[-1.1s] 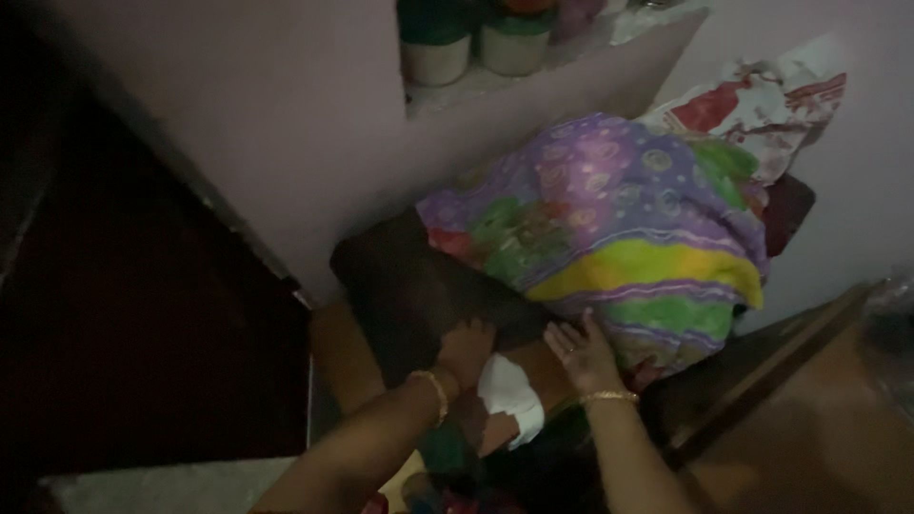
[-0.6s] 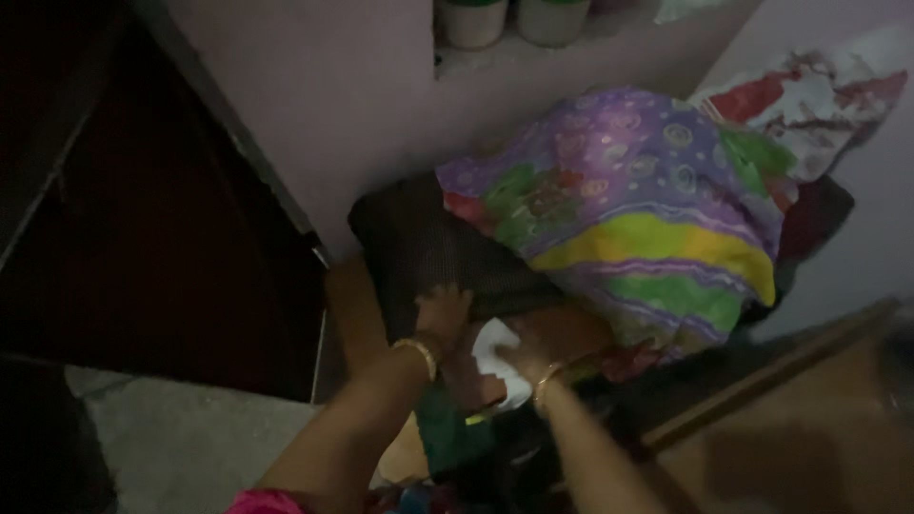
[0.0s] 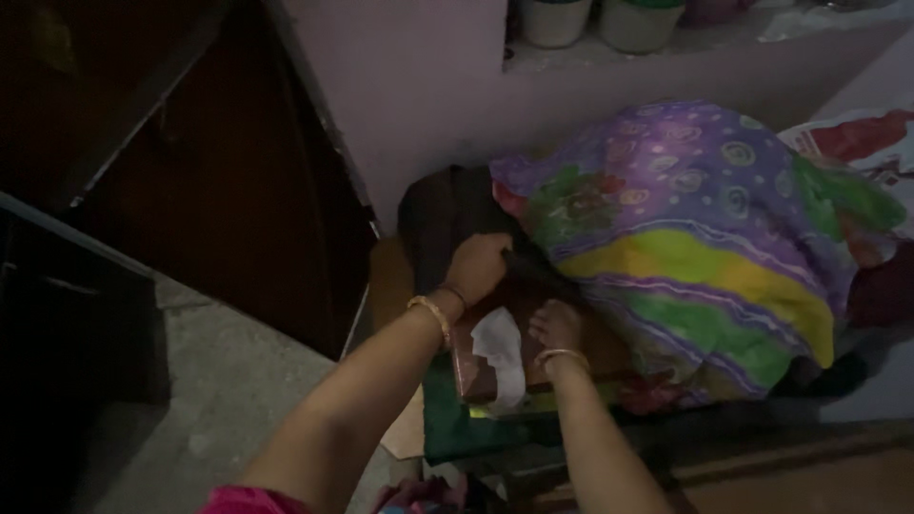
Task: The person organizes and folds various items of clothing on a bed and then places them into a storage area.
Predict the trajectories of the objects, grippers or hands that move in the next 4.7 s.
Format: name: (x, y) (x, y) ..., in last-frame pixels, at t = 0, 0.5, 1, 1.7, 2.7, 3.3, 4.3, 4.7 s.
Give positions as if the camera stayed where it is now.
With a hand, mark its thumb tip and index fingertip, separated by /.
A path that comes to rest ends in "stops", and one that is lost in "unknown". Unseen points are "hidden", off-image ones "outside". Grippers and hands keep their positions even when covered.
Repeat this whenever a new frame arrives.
dark brown cloth: (464, 240) (490, 264) (513, 317) (509, 321) (495, 321) (504, 310) (496, 288) (496, 288)
left hand: (501, 254)/(509, 249) (471, 308)/(470, 310) (516, 393)/(507, 398) (452, 275)/(444, 255) (451, 197)/(454, 170) (467, 266)/(470, 234) (236, 404)/(215, 366) (5, 393)/outside
right hand: (556, 306)/(551, 305) (650, 313)/(634, 304) (684, 303)/(667, 300) (580, 340)/(580, 332) (465, 357)/(507, 338) (501, 336)/(542, 321) (315, 428)/(353, 392) (133, 387)/(150, 347)

